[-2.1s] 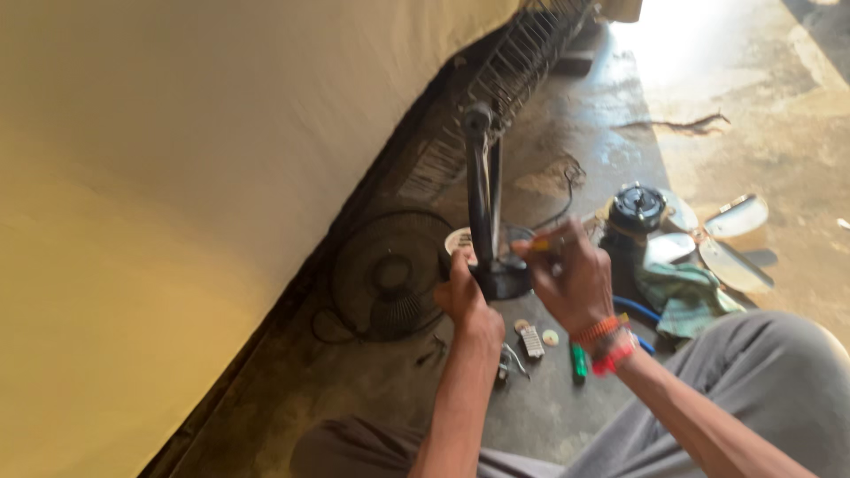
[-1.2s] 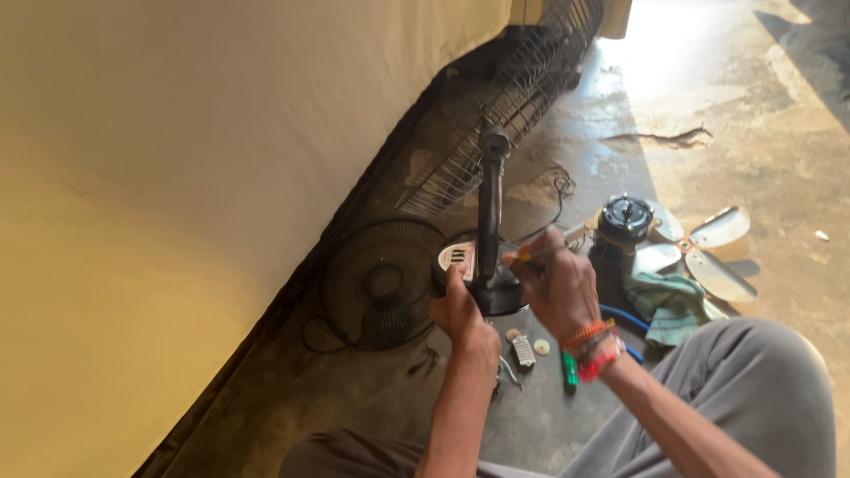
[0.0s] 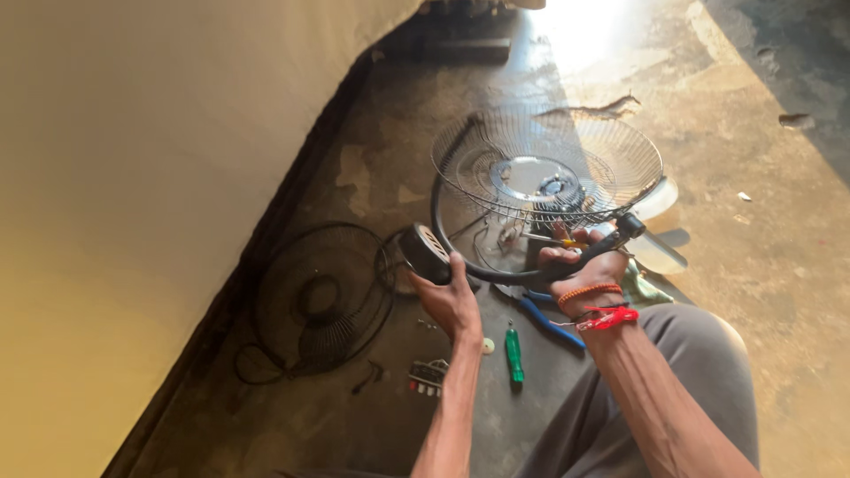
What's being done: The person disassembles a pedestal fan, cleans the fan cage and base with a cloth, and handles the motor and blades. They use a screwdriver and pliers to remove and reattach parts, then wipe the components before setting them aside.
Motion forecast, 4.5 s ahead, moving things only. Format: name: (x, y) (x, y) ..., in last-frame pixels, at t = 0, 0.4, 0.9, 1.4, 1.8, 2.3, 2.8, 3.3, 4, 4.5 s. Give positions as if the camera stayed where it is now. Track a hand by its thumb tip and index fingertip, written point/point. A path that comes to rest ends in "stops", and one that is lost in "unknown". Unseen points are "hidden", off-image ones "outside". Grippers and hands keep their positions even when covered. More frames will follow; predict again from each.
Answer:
black fan base with yoke and wire cage: (525, 202) (523, 210) (500, 198) (363, 210) (344, 201) (398, 188) (400, 189) (403, 194) (408, 200) (412, 197)
thin brush with yellow band: (563, 242) (557, 246) (521, 228) (500, 242) (483, 252) (463, 265) (449, 264) (450, 266) stops
left hand: (456, 259)/(423, 263) (459, 266)/(421, 269) (402, 253)/(426, 270) (400, 282)/(417, 280) (384, 274)/(388, 269) (400, 273)/(382, 280) (406, 273)/(395, 282) (406, 279)/(394, 296) (409, 283)/(398, 298) (410, 282)/(405, 297)
right hand: (594, 237)/(585, 238) (587, 234)/(577, 233) (549, 167)/(545, 186) (489, 87)/(481, 115) (545, 153)/(511, 155) (466, 255)/(460, 255) (463, 260)/(456, 260) (470, 257)/(466, 261) (463, 263)/(456, 266) (465, 263)/(461, 262)

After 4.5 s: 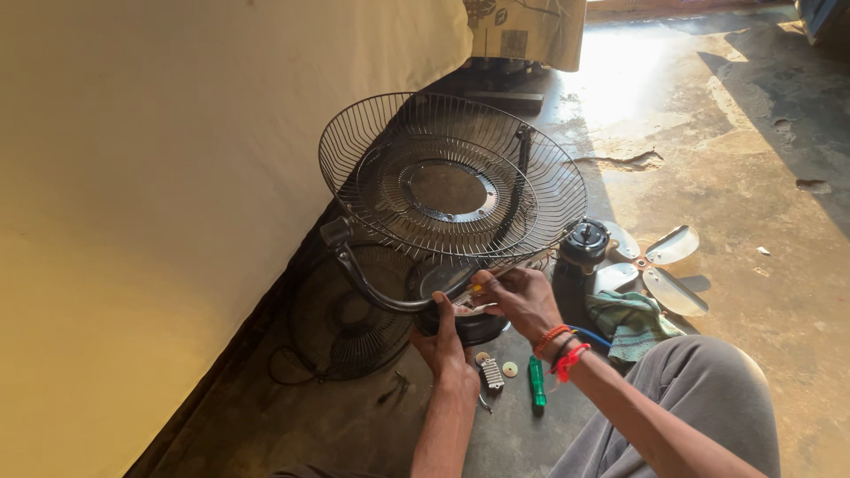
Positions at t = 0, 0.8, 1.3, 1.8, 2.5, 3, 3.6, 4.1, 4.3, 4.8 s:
black fan base with yoke and wire cage: (448, 218) (449, 224) (452, 224) (455, 226) (455, 224) (457, 224) (504, 222) (494, 216) (481, 186) (493, 210)
thin brush with yellow band: (479, 287) (516, 273) (522, 269) (523, 276) (496, 290) (567, 266) (643, 235) (633, 199) (615, 186) (592, 167)
left hand: (442, 292)/(432, 308) (442, 300)/(433, 310) (442, 303)/(434, 310) (439, 302)/(430, 313) (442, 301)/(434, 312) (430, 297)/(412, 314) (458, 279)/(417, 292) (447, 280)/(410, 293) (442, 276)/(399, 287) (479, 299)/(440, 314)
right hand: (492, 280)/(487, 280) (523, 261)/(515, 261) (529, 265)/(518, 266) (525, 275)/(515, 272) (506, 282)/(498, 285) (578, 248)/(566, 253) (616, 247)/(616, 253) (627, 168)/(612, 187) (608, 136)/(582, 157) (592, 147)/(579, 169)

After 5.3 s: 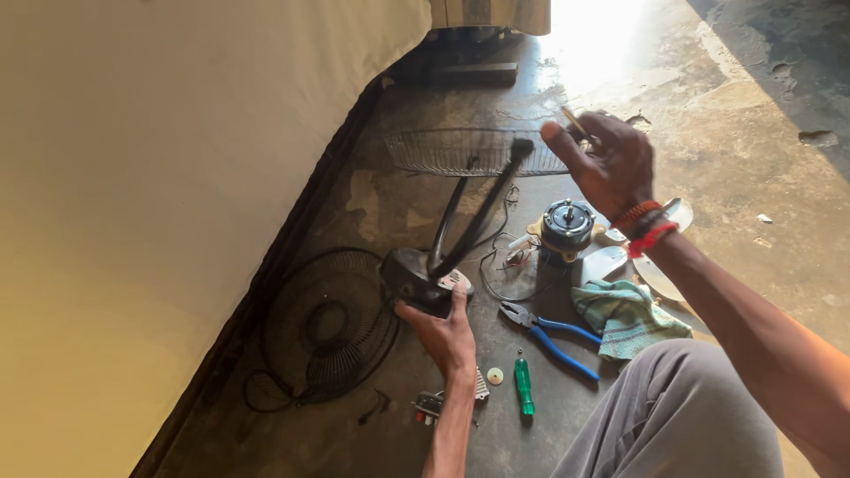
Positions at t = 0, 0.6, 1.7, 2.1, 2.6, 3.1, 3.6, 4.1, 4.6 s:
black fan base with yoke and wire cage: (489, 199) (517, 218) (510, 220) (482, 210) (443, 201) (432, 196) (421, 189) (402, 174) (418, 160)
thin brush with yellow band: (579, 126) (633, 187) (591, 172) (554, 151) (516, 237) (517, 249) (525, 251) (522, 219) (533, 238)
left hand: (459, 283)/(405, 292) (485, 298)/(434, 298) (471, 295)/(411, 291) (474, 306)/(422, 291) (450, 330)/(421, 301) (445, 331)/(433, 301) (443, 325)/(436, 296) (451, 315)/(447, 280) (403, 314)/(430, 279)
right hand: (546, 134)/(567, 144) (596, 175)/(614, 187) (548, 180)/(573, 190) (511, 149)/(527, 148) (518, 210)/(506, 236) (503, 250)/(506, 249) (532, 239)/(514, 239) (524, 210)/(516, 213) (523, 223)/(516, 225)

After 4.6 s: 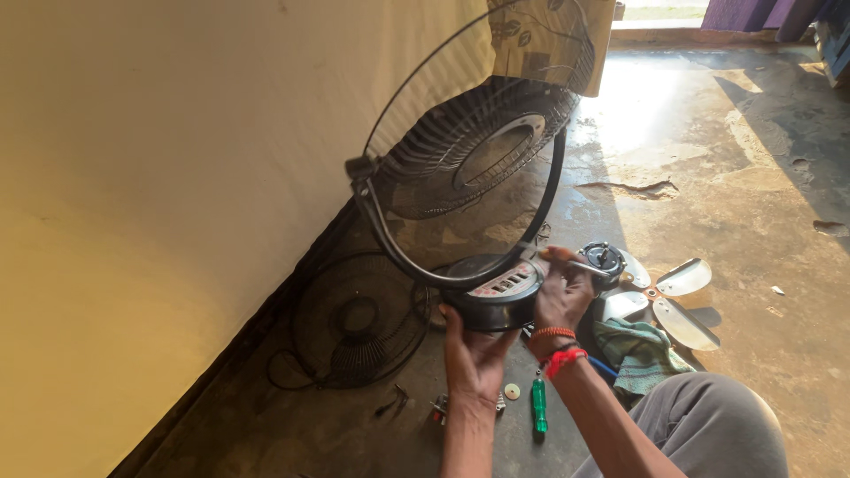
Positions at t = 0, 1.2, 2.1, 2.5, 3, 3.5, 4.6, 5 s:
black fan base with yoke and wire cage: (475, 179) (499, 188) (498, 181) (499, 179) (497, 185) stops
thin brush with yellow band: (566, 260) (507, 273) (516, 284) (539, 266) (543, 261) (562, 260) (571, 265) (556, 267)
left hand: (446, 307)/(470, 284) (422, 296)/(452, 283) (418, 298)/(450, 285) (420, 302)/(447, 288) (422, 308)/(449, 293) (420, 314)/(443, 302) (424, 314)/(450, 297) (428, 319)/(451, 302)
right hand: (560, 245)/(551, 248) (503, 281)/(495, 271) (495, 289)/(492, 277) (515, 266)/(519, 267) (521, 263)/(518, 265) (545, 263)/(539, 263) (553, 263)/(549, 261) (538, 266)/(540, 266)

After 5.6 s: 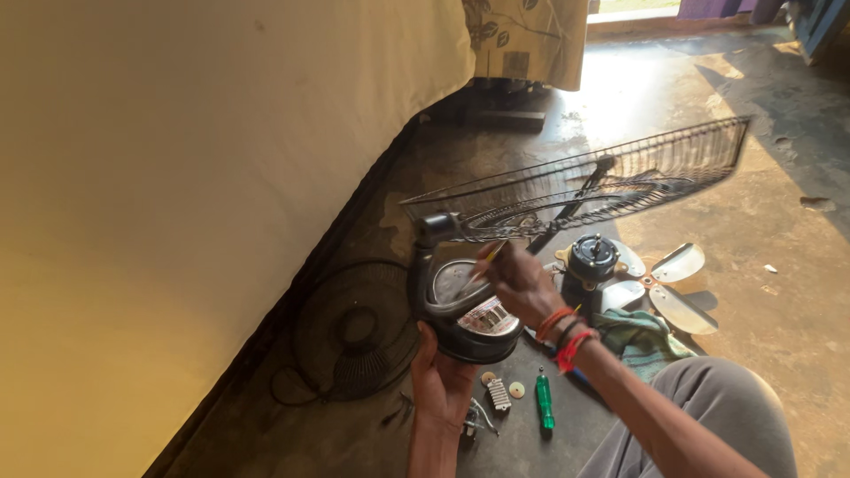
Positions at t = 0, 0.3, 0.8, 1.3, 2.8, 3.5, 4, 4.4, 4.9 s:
black fan base with yoke and wire cage: (531, 223) (530, 216) (531, 222) (538, 225) (524, 201) (500, 199) (485, 204) (469, 204) (463, 204)
thin brush with yellow band: (490, 258) (491, 261) (489, 267) (500, 267) (500, 323) (494, 333) (529, 318) (527, 313) (542, 294)
left hand: (422, 326)/(450, 308) (418, 331)/(445, 313) (414, 331)/(443, 313) (413, 327)/(438, 310) (417, 310)/(439, 298) (418, 320)/(439, 307) (413, 328)/(435, 311) (412, 335)/(434, 318) (407, 338)/(430, 321)
right hand: (482, 268)/(481, 258) (487, 262)/(490, 261) (497, 257)/(496, 271) (520, 264)/(521, 252) (482, 323)/(489, 314) (479, 332)/(486, 321) (507, 319)/(511, 309) (507, 312)/(508, 301) (525, 303)/(523, 292)

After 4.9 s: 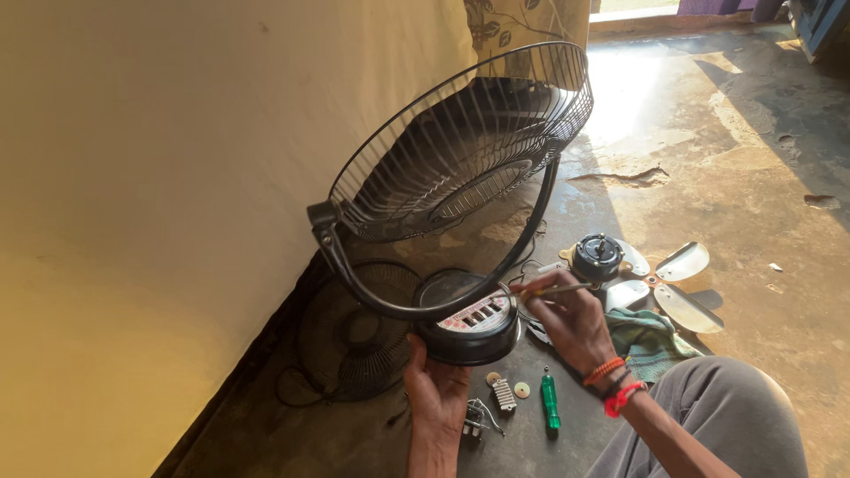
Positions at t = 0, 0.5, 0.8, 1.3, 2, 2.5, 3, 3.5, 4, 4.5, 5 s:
black fan base with yoke and wire cage: (465, 202) (443, 213) (423, 220) (428, 199) (411, 212) (414, 213) (424, 212) (427, 212) (439, 207) (439, 208) (450, 204)
thin brush with yellow band: (545, 291) (529, 286) (523, 287) (537, 218) (533, 289) (521, 303) (506, 306) (509, 302) (516, 299) (512, 303) (507, 309)
left hand: (412, 337)/(434, 319) (405, 330)/(435, 310) (425, 327)/(434, 317) (442, 315)/(450, 303) (438, 313)/(445, 308) (442, 316)/(448, 303) (453, 318)/(449, 304) (456, 315)/(459, 303) (461, 317)/(464, 305) (459, 320)/(451, 302) (461, 318)/(434, 301)
right hand: (528, 299)/(526, 289) (532, 281)/(515, 277) (517, 285)/(506, 282) (527, 223)/(520, 221) (515, 301)/(503, 291) (511, 308)/(503, 291) (506, 306)/(501, 294) (500, 308)/(498, 299) (505, 308)/(504, 294) (509, 308)/(505, 294) (497, 310)/(495, 300)

